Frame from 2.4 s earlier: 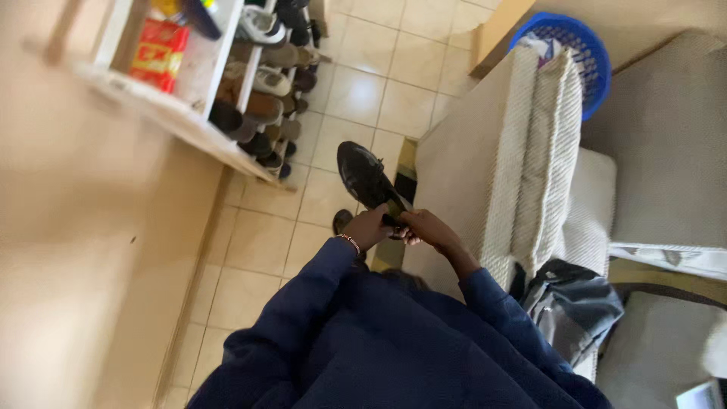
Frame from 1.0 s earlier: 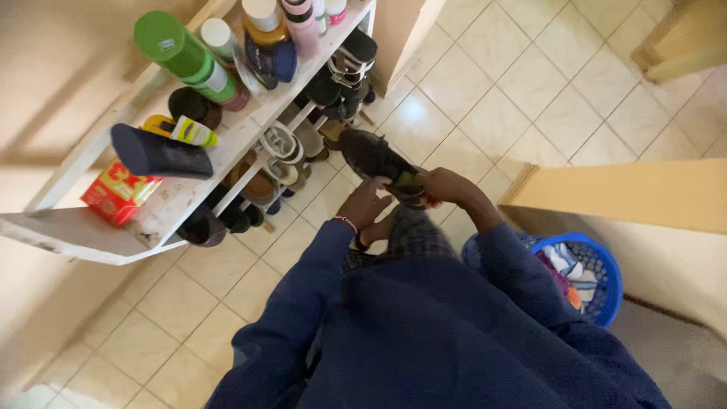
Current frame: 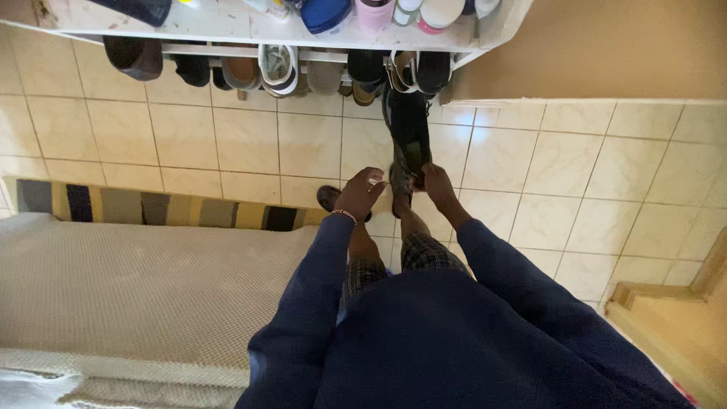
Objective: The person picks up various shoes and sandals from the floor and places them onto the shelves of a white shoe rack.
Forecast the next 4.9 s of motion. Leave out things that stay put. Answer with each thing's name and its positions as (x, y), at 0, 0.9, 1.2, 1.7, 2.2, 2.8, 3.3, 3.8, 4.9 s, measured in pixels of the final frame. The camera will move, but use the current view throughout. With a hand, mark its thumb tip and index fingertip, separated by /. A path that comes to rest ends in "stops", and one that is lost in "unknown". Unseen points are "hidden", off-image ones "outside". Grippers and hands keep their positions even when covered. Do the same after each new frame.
black leather dress shoe: (409, 127) (406, 110) (406, 127) (406, 127) hidden hidden hidden hidden hidden
left hand: (383, 183)/(379, 176) (379, 201)/(378, 193) (374, 203)/(372, 195) (368, 205)/(367, 199) (133, 304)/(131, 292) (45, 303)/(49, 293) outside outside outside
right hand: (424, 165)/(418, 176) (424, 114)/(422, 110) (425, 126)/(424, 121) (366, 200)/(362, 191) (95, 200)/(106, 206) outside outside outside outside

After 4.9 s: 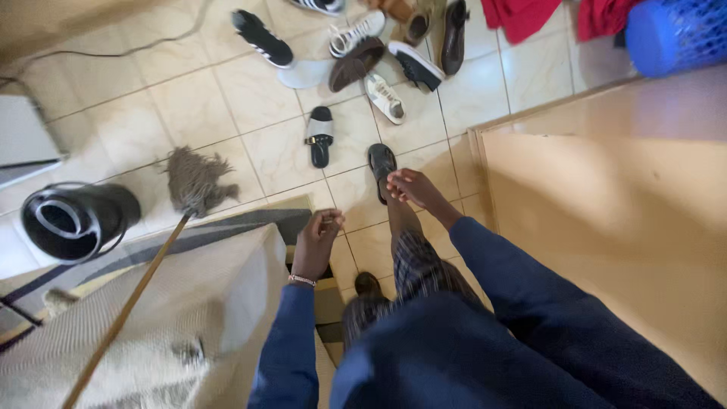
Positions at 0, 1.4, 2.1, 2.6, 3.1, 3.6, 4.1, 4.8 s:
cream lace-up sneaker: (385, 99) (446, 94) (455, 227) (469, 378) outside outside outside outside
left hand: (339, 222)/(338, 217) (407, 103)/(406, 98) (465, 155)/(466, 153) (468, 357)/(469, 348) outside/(440, 394) outside outside outside
right hand: (391, 179)/(388, 183) (452, 106)/(456, 90) (457, 226)/(454, 228) (448, 366)/(460, 369) outside outside outside outside

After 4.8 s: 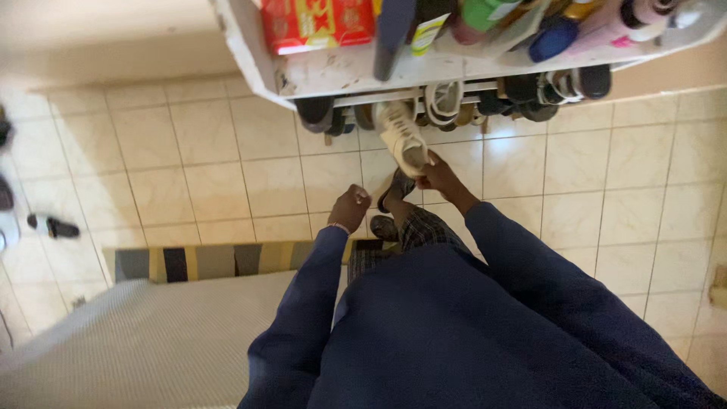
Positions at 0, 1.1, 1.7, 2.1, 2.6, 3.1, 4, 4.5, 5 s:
cream lace-up sneaker: (402, 139) (407, 112) (406, 110) (415, 107) (422, 101) stops
left hand: (369, 198)/(363, 196) (364, 198)/(361, 196) (365, 199)/(362, 198) (364, 199)/(362, 198) (364, 200)/(361, 198) (338, 217)/(337, 211) (230, 398)/(229, 394) (146, 314)/(149, 308) (92, 288)/(98, 283)
right hand: (421, 167)/(426, 152) (408, 125)/(422, 107) (407, 126)/(422, 108) (417, 111)/(424, 101) (415, 134)/(415, 130) (322, 184)/(326, 184) (176, 312)/(179, 313) (101, 243)/(110, 245) (71, 208)/(79, 212)

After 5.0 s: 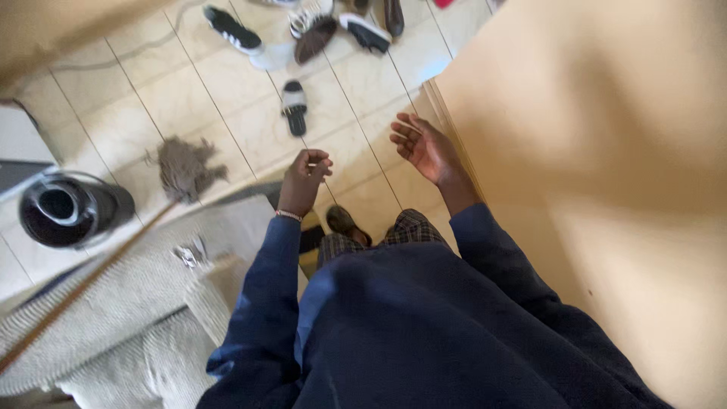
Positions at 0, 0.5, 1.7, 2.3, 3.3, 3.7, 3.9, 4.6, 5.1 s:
black sneaker with white toe cap: (366, 33) (366, 33) outside outside (419, 73) (405, 181) (419, 223) (495, 333) (543, 405)
left hand: (326, 160)/(324, 158) (320, 95)/(321, 95) outside outside (406, 48)/(409, 46) (404, 156)/(414, 157) (419, 201)/(425, 204) (467, 298)/(468, 289) (495, 356)/(496, 347)
right hand: (416, 118)/(401, 117) (403, 51)/(390, 55) outside outside (415, 101)/(407, 102) (391, 204)/(392, 195) (404, 242)/(403, 231) (467, 317)/(449, 307) (487, 372)/(489, 374)

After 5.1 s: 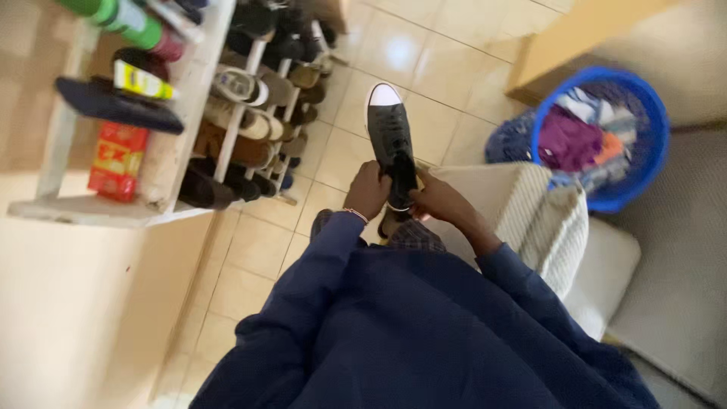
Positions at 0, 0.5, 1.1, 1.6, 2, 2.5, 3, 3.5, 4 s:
black sneaker with white toe cap: (391, 144) (343, 83) (331, 56) (326, 52) (321, 44) (335, 25) hidden hidden hidden
left hand: (386, 177)/(376, 176) (378, 127)/(366, 134) (375, 91)/(364, 103) (388, 103)/(384, 111) (393, 103)/(388, 113) (397, 137)/(392, 139) (529, 275)/(522, 277) (505, 276)/(497, 278) (446, 321)/(439, 319)
right hand: (411, 195)/(412, 169) (397, 113)/(381, 104) (403, 84)/(391, 82) (340, 69)/(325, 59) (327, 53)/(314, 44) (385, 128)/(391, 129) (381, 206)/(397, 228) (378, 241)/(397, 257) (338, 302)/(356, 311)

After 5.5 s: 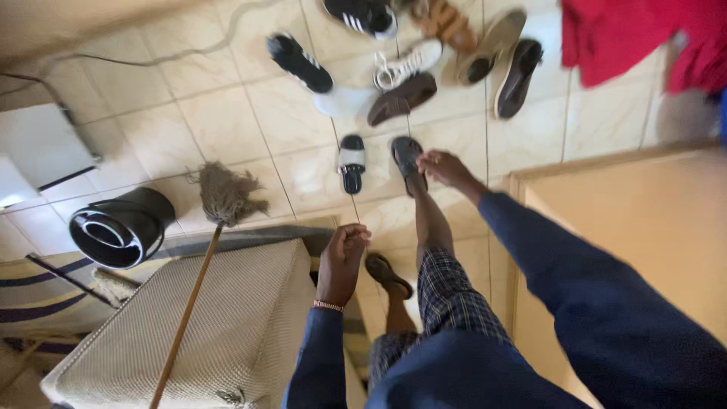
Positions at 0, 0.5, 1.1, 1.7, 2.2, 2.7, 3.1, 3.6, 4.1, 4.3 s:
brown loafer: (402, 99) (409, 40) (449, 145) (606, 219) (534, 347) outside outside outside outside outside
left hand: (360, 236)/(363, 230) (396, 194)/(393, 196) (444, 215)/(439, 214) (507, 173)/(508, 164) (538, 398)/(535, 388) outside outside outside outside outside
right hand: (418, 160)/(418, 162) (414, 45)/(415, 42) (491, 129)/(472, 135) (685, 287)/(669, 270) outside outside outside outside outside outside

